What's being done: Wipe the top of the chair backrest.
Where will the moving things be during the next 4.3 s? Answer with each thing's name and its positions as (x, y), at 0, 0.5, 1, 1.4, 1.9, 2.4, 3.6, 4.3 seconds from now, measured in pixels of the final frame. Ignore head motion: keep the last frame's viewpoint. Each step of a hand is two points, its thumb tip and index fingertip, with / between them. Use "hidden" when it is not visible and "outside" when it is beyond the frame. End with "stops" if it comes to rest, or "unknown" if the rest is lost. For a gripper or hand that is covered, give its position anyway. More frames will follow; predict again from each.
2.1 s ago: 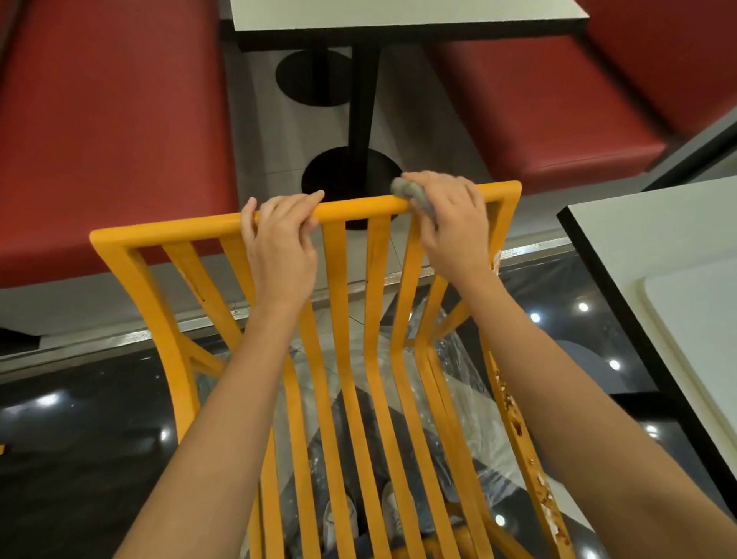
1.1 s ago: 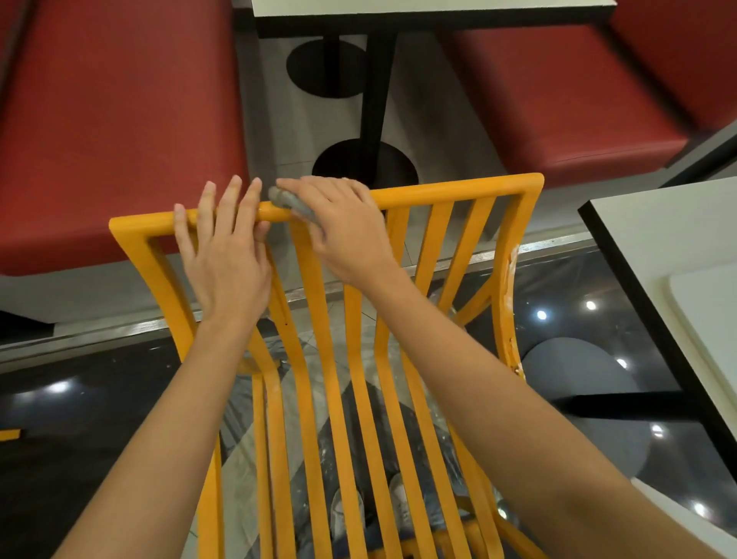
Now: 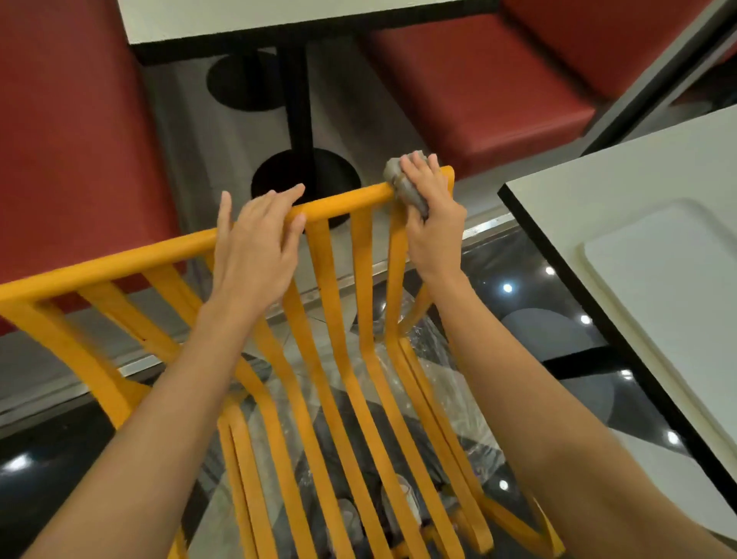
gray cleaning cloth: (404, 184) (392, 192) (386, 189) (414, 183) (427, 191) (421, 206) (394, 181) (294, 196)
left hand: (296, 211)/(298, 183) (346, 190)/(351, 175) (348, 189)/(352, 175) (351, 190)/(352, 175) (347, 192)/(347, 176) (348, 191)/(348, 175) (351, 193)/(342, 188) (254, 230)/(240, 200)
right hand: (415, 207)/(408, 165) (404, 203)/(387, 170) (391, 196)/(380, 167) (416, 192)/(409, 159) (438, 203)/(430, 181) (423, 206)/(426, 197) (399, 182)/(386, 167) (299, 199)/(292, 191)

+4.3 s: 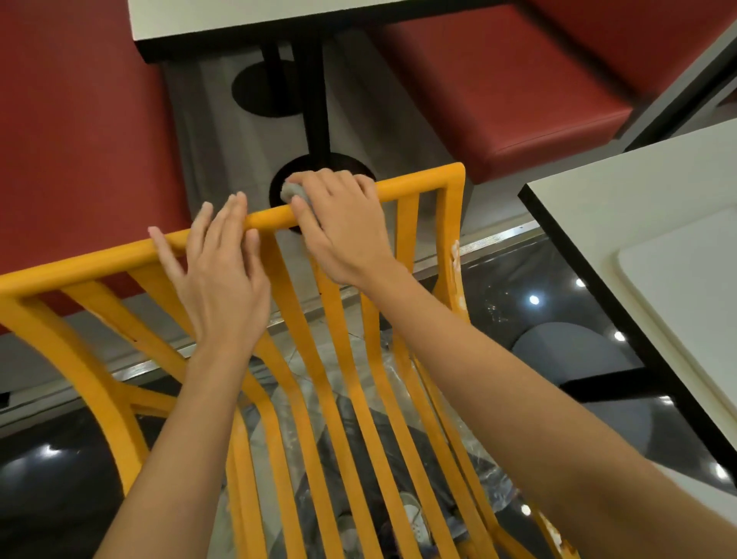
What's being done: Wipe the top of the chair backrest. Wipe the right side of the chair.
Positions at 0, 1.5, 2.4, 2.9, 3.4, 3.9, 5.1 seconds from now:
gray cleaning cloth: (294, 192) (223, 246) (361, 270) (382, 283) (442, 260) (470, 165) (453, 226)
left hand: (248, 227)/(237, 195) (212, 272)/(210, 197) (326, 256)/(348, 232) (345, 248)/(365, 224) (459, 230)/(439, 185) (427, 161)/(422, 161) (409, 196)/(408, 153)
right hand: (298, 195)/(293, 188) (360, 221)/(360, 176) (378, 281)/(376, 279) (435, 301)/(457, 278) (439, 256)/(444, 233) (468, 174)/(491, 147) (450, 216)/(446, 213)

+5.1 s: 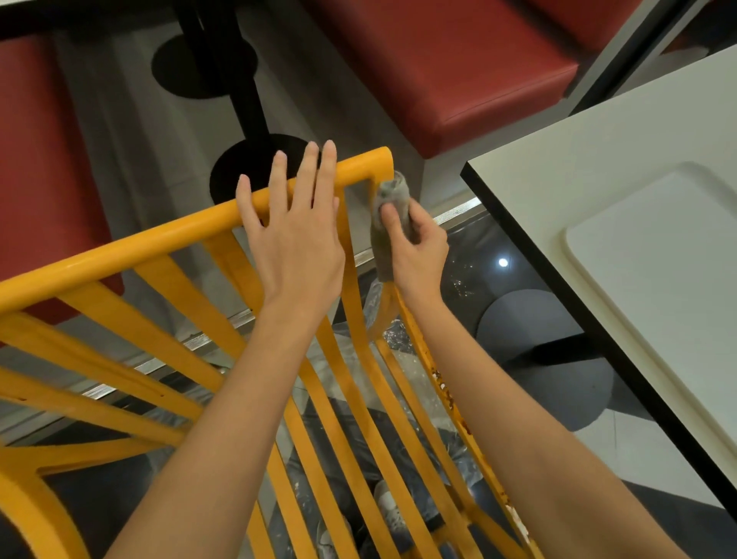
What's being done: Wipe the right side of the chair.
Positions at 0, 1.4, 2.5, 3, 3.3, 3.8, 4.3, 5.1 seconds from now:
gray cleaning cloth: (388, 219) (393, 223) (396, 216) (389, 207) (401, 278) (407, 285) (413, 294) (408, 273)
left hand: (327, 194)/(319, 142) (314, 211)/(323, 141) (325, 202)/(327, 143) (317, 216)/(326, 143) (314, 218)/(326, 143) (315, 218)/(329, 144) (333, 208)/(337, 150) (367, 282)/(378, 258)
right hand: (383, 209)/(380, 205) (387, 216)/(384, 218) (404, 190)/(385, 191) (392, 178)/(379, 185) (397, 271)/(402, 251) (401, 278)/(405, 260) (408, 280)/(406, 272) (406, 259)/(402, 256)

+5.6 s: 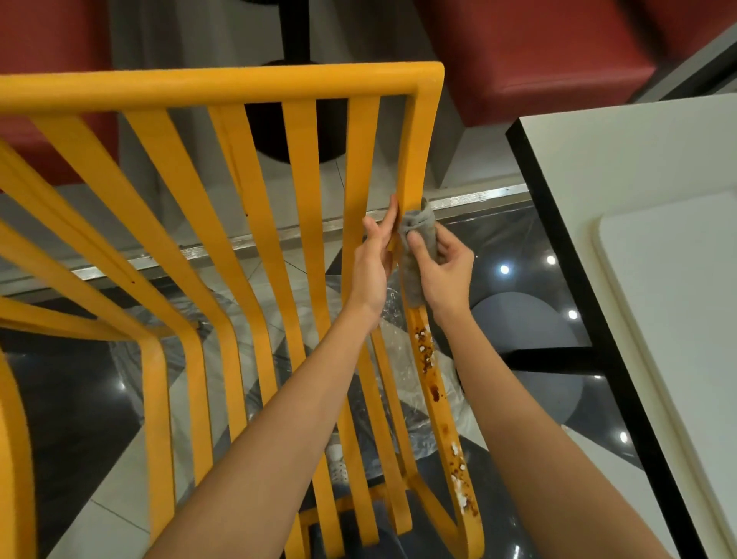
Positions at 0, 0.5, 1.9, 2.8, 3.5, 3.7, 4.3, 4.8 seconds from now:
gray cleaning cloth: (415, 248) (410, 262) (427, 290) (421, 322) (418, 309) (427, 320) (421, 310) (425, 317)
left hand: (376, 215)/(398, 197) (368, 216)/(393, 200) (363, 211)/(393, 204) (362, 208)/(395, 203) (366, 210)/(394, 205) (368, 215)/(392, 207) (367, 224)/(394, 214) (367, 222)/(396, 216)
right hand: (413, 234)/(412, 221) (407, 243)/(413, 230) (421, 274)/(423, 263) (406, 295)/(420, 291) (413, 286)/(416, 282) (421, 299)/(422, 292) (413, 289)/(419, 282) (414, 300)/(420, 292)

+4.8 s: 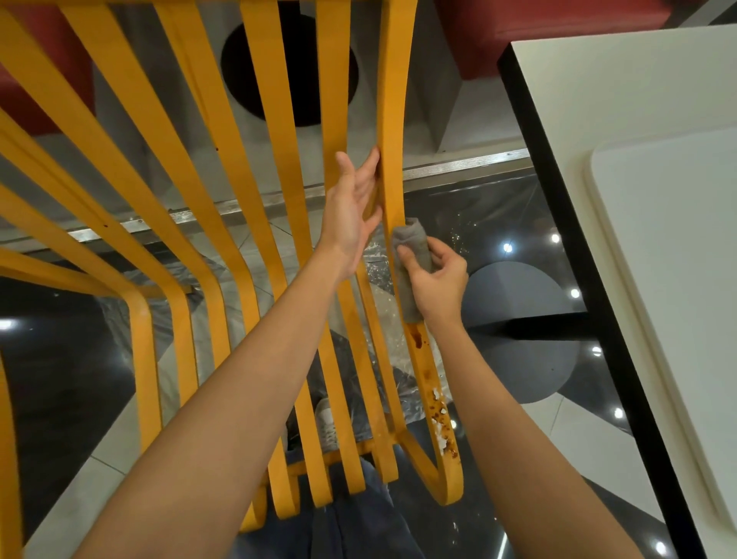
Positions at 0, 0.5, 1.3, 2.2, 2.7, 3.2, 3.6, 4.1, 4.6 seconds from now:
gray cleaning cloth: (410, 267) (429, 279) (411, 284) (401, 267) (413, 289) (418, 305) (414, 301) (425, 329) (421, 350)
left hand: (345, 159)/(379, 157) (327, 195)/(374, 186) (364, 278)/(391, 259) (360, 270)/(387, 255) (363, 271)/(388, 253) (363, 277)/(386, 259) (362, 277)/(387, 257) (357, 275)/(386, 257) (370, 337)/(394, 312)
right hand: (398, 248)/(405, 242) (436, 258)/(429, 254) (399, 271)/(405, 275) (409, 268)/(403, 268) (417, 265)/(407, 285) (416, 283)/(411, 300) (415, 277)/(412, 307) (419, 303)/(414, 310) (411, 339)/(408, 340)

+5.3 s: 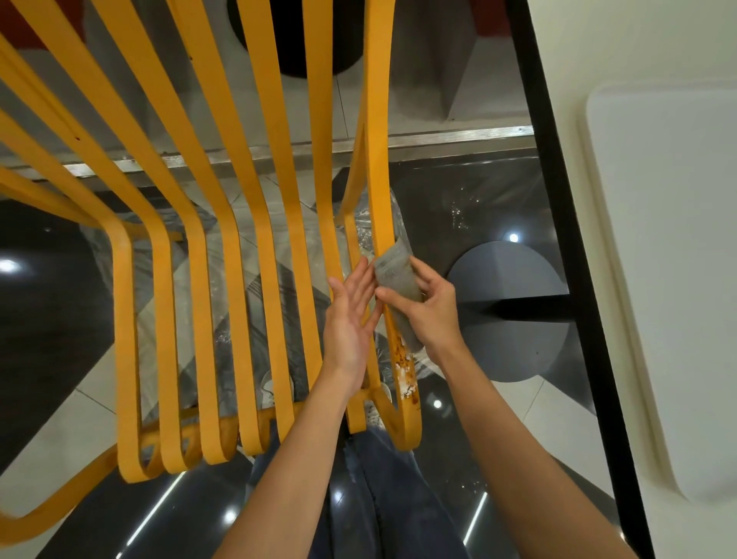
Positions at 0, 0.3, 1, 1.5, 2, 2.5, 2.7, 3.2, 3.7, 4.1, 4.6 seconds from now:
gray cleaning cloth: (398, 286) (411, 277) (409, 386) (413, 367) (419, 357) (374, 395) (366, 399) (363, 361) (387, 312) stops
left hand: (336, 275)/(367, 258) (335, 274)/(369, 258) (358, 375)/(386, 349) (354, 372)/(380, 346) (352, 378)/(377, 353) (372, 370)/(392, 366) (375, 392)/(390, 369) (360, 365)/(356, 340) (393, 316)/(385, 308) (394, 305)/(399, 305) (401, 316)/(396, 306)
right hand: (382, 292)/(395, 262) (412, 248)/(400, 263) (399, 390)/(411, 365) (408, 356)/(404, 351) (415, 328)/(415, 334) (404, 364)/(397, 345) (378, 369)/(387, 353) (402, 413)/(404, 370) (404, 415)/(411, 394) (404, 413)/(411, 393) (405, 421)/(421, 382)

